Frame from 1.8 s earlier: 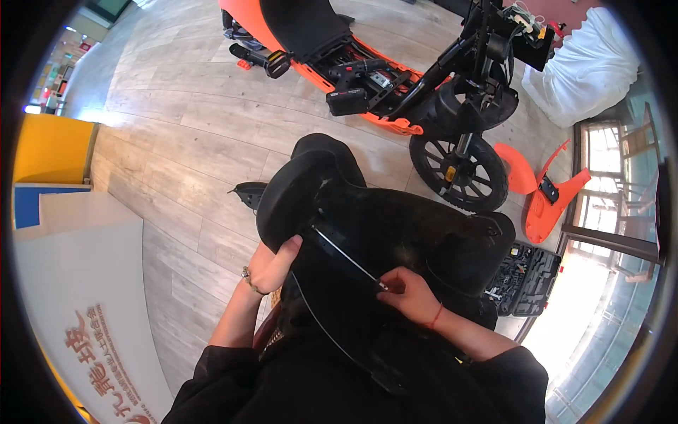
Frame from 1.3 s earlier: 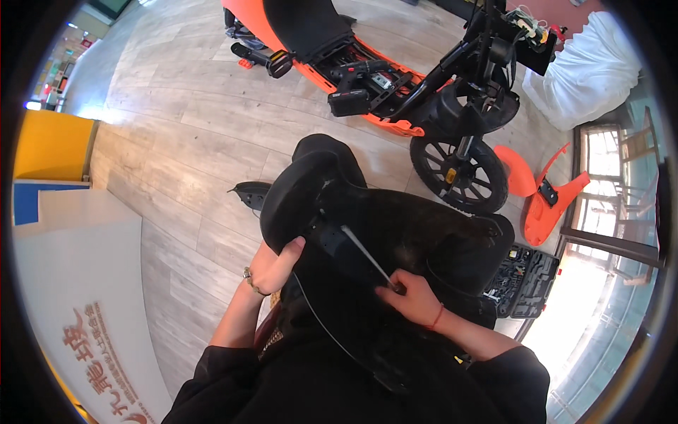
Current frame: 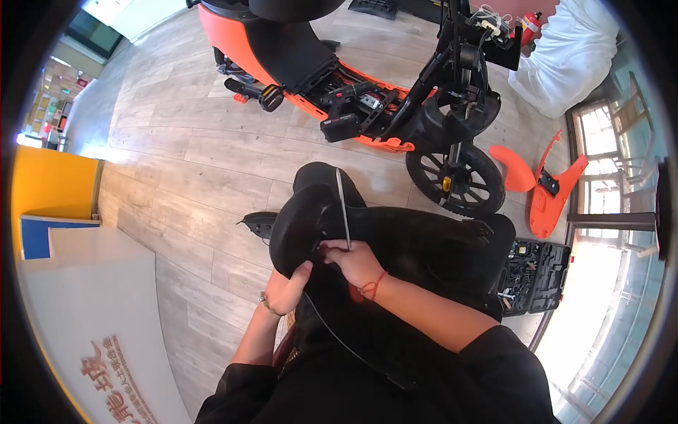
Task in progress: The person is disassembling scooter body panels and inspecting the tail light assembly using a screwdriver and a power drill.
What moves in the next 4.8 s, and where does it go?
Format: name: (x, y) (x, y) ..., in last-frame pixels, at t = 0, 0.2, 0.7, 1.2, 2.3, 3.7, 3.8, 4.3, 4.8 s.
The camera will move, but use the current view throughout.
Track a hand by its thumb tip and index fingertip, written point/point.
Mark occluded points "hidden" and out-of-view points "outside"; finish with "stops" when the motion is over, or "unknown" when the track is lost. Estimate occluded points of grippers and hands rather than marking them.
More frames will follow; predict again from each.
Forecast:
black plastic scooter fender: (379, 254) (380, 253) (381, 251) (390, 258) (386, 261) (381, 260) (377, 262) (331, 302) (338, 365)
red-handled screwdriver: (347, 235) (348, 236) (350, 243) (359, 243) (351, 245) (341, 244) (341, 242) (369, 236) (397, 233)
small black and red tail reflector: hidden hidden hidden hidden hidden hidden (259, 265) (232, 272) (261, 294)
small silver screw: (319, 248) (319, 249) hidden hidden (326, 266) (320, 268) (321, 267) (346, 256) (356, 262)
left hand: (306, 266)/(310, 247) (308, 267)/(310, 246) (309, 265)/(311, 246) (308, 265)/(311, 246) (300, 262)/(296, 241) (259, 252)/(274, 243) (250, 253)/(266, 246) (211, 272)/(229, 244) (283, 302)/(248, 292)
right hand: (328, 251)/(320, 248) (329, 250)/(322, 245) (335, 250)/(326, 244) (342, 250)/(336, 245) (331, 270)/(328, 266) (323, 273)/(323, 265) (324, 273)/(324, 266) (348, 262)/(345, 256) (359, 270)/(355, 259)

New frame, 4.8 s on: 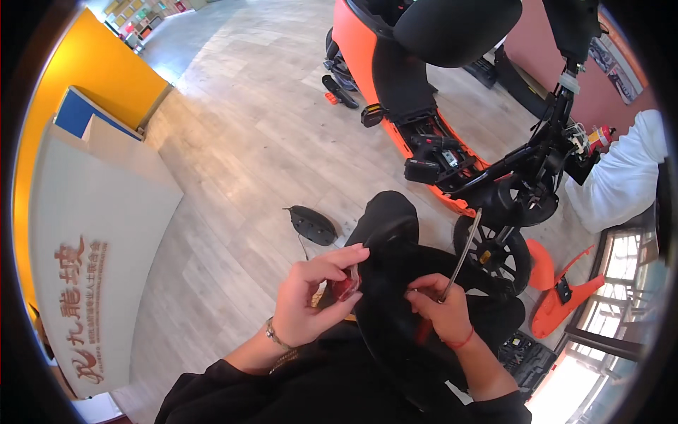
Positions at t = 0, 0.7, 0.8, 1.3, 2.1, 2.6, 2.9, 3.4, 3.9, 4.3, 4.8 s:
black plastic scooter fender: (400, 323) (400, 323) (400, 323) (400, 323) (400, 323) (400, 323) (400, 323) (404, 280) (405, 292) (406, 294) (415, 303)
red-handled screwdriver: (452, 279) (445, 290) (446, 289) (454, 283) (462, 285) (465, 285) (459, 273) (394, 278) (387, 262) (385, 263) (402, 265)
small black and red tail reflector: (344, 284) (377, 289) (361, 282) (365, 272) (381, 281) (382, 281) (329, 253) hidden hidden hidden hidden
small silver screw: (410, 289) (394, 305) (392, 304) (385, 303) (394, 299) (397, 300) (409, 282) (372, 285) hidden hidden hidden
left hand: (356, 299)/(339, 278) (373, 301)/(368, 284) (362, 289)/(356, 269) (349, 278)/(356, 245) (366, 295)/(368, 258) (365, 292)/(369, 254) (320, 262)/(317, 231) (333, 256)/(330, 241) (338, 270)/(342, 257) (335, 273)/(343, 263) (344, 277)/(357, 261)
right hand: (410, 297)/(409, 287) (394, 314)/(390, 302) (393, 314)/(388, 301) (389, 314)/(387, 300) (397, 312)/(398, 297) (403, 310)/(399, 295) (414, 291)/(411, 280) (378, 287)/(375, 282) (367, 271)/(367, 268) stops

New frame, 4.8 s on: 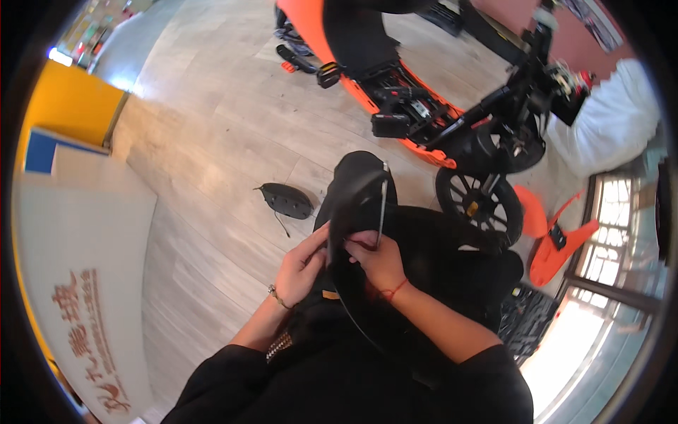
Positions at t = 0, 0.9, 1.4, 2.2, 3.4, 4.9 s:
black plastic scooter fender: (403, 270) (390, 263) (394, 307) (392, 266) (393, 273) (402, 281)
red-handled screwdriver: (380, 231) (407, 171) (375, 239) (363, 221) (371, 218) (390, 223)
left hand: (318, 254)/(330, 234) (326, 261)/(329, 232) (343, 284)/(334, 238) (300, 241)/(319, 233) (306, 236)/(333, 239) (317, 211)/(333, 214)
right hand: (346, 245)/(347, 242) (377, 247)/(376, 233) (346, 249)/(346, 244) (339, 236)/(336, 236) (345, 236)/(344, 236) (371, 233)/(366, 230)

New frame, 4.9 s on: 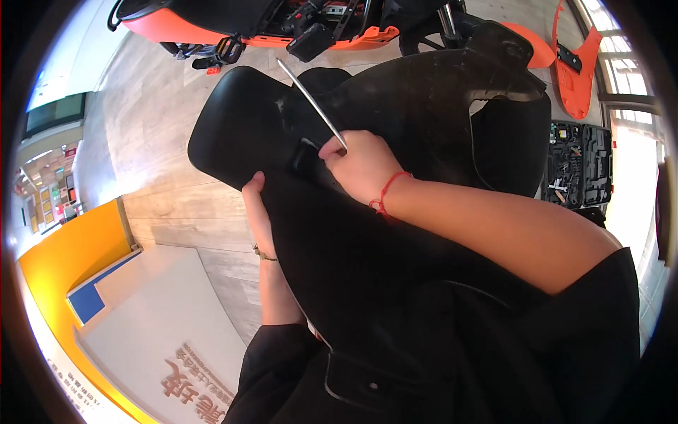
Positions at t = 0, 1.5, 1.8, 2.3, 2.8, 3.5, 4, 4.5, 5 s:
red-handled screwdriver: (334, 131) (373, 189) (385, 180) (393, 172) stops
left hand: (255, 174)/(278, 164) (303, 201)/(303, 185) (303, 201)/(301, 185) (293, 211)/(294, 190) (285, 209)/(296, 189) (284, 207)/(298, 188) (285, 206)/(298, 187) (286, 205)/(295, 187) (291, 206)/(295, 188)
right hand: (333, 155)/(330, 154) (388, 196)/(380, 198) (397, 189)/(388, 179) (341, 180)/(336, 172) (328, 171)/(328, 165) (328, 169)/(327, 167) stops

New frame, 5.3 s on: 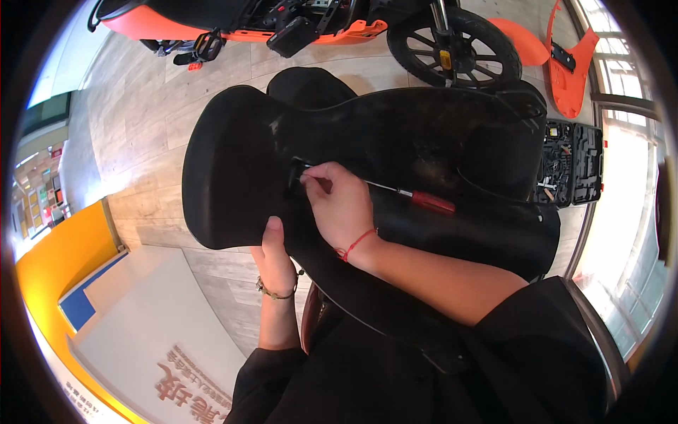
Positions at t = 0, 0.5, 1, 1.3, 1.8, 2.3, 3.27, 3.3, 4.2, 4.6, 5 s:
red-handled screwdriver: (378, 184) (378, 184) (378, 184) (378, 184) (378, 184) (378, 184) (361, 178) (372, 182) (389, 196) (390, 196) (386, 200)
left hand: (267, 218)/(273, 195) (270, 217)/(272, 195) (272, 216)/(274, 196) (272, 217)/(274, 195) (273, 217)/(275, 197) (274, 218)/(273, 194) (279, 216)/(278, 193) (279, 216)/(278, 193) (265, 201)/(264, 178) (267, 190)/(268, 169) (270, 193)/(271, 170)
right hand: (311, 179)/(310, 177) (308, 176)/(307, 175) (310, 184)/(308, 177) (310, 181)/(308, 177) (308, 182)/(308, 171) (307, 182)/(308, 180) (382, 199)/(378, 186) (390, 198)/(386, 185) (426, 222)/(418, 202) (426, 222)/(418, 202) (421, 225)/(413, 207)

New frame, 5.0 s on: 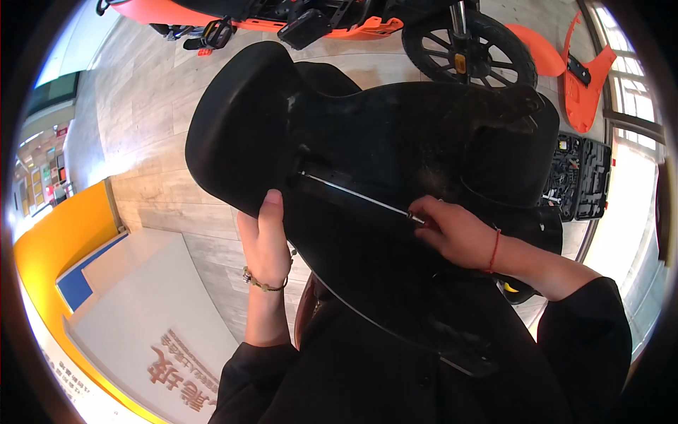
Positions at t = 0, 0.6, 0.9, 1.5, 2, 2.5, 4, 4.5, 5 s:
black plastic scooter fender: (369, 195) (361, 195) (360, 196) stops
red-handled screwdriver: (389, 207) (382, 208) (385, 211) (384, 211) (380, 210) (379, 217) (375, 215) (382, 211) (393, 211)
left hand: (270, 193)/(273, 168) (264, 193)/(272, 177) (269, 194)/(276, 180) (258, 200)/(263, 177) (261, 203)/(259, 177) (262, 205)/(263, 180) (261, 212)/(259, 185) (257, 210)/(256, 184) (256, 201)/(253, 175)
right hand: (422, 234)/(416, 214) (413, 230)/(413, 216) (411, 239)/(411, 221) (405, 234)/(413, 217) (401, 234)/(406, 224) (398, 230)/(398, 244) (395, 241)/(398, 222) (408, 243)/(404, 213) (434, 243)/(430, 220)

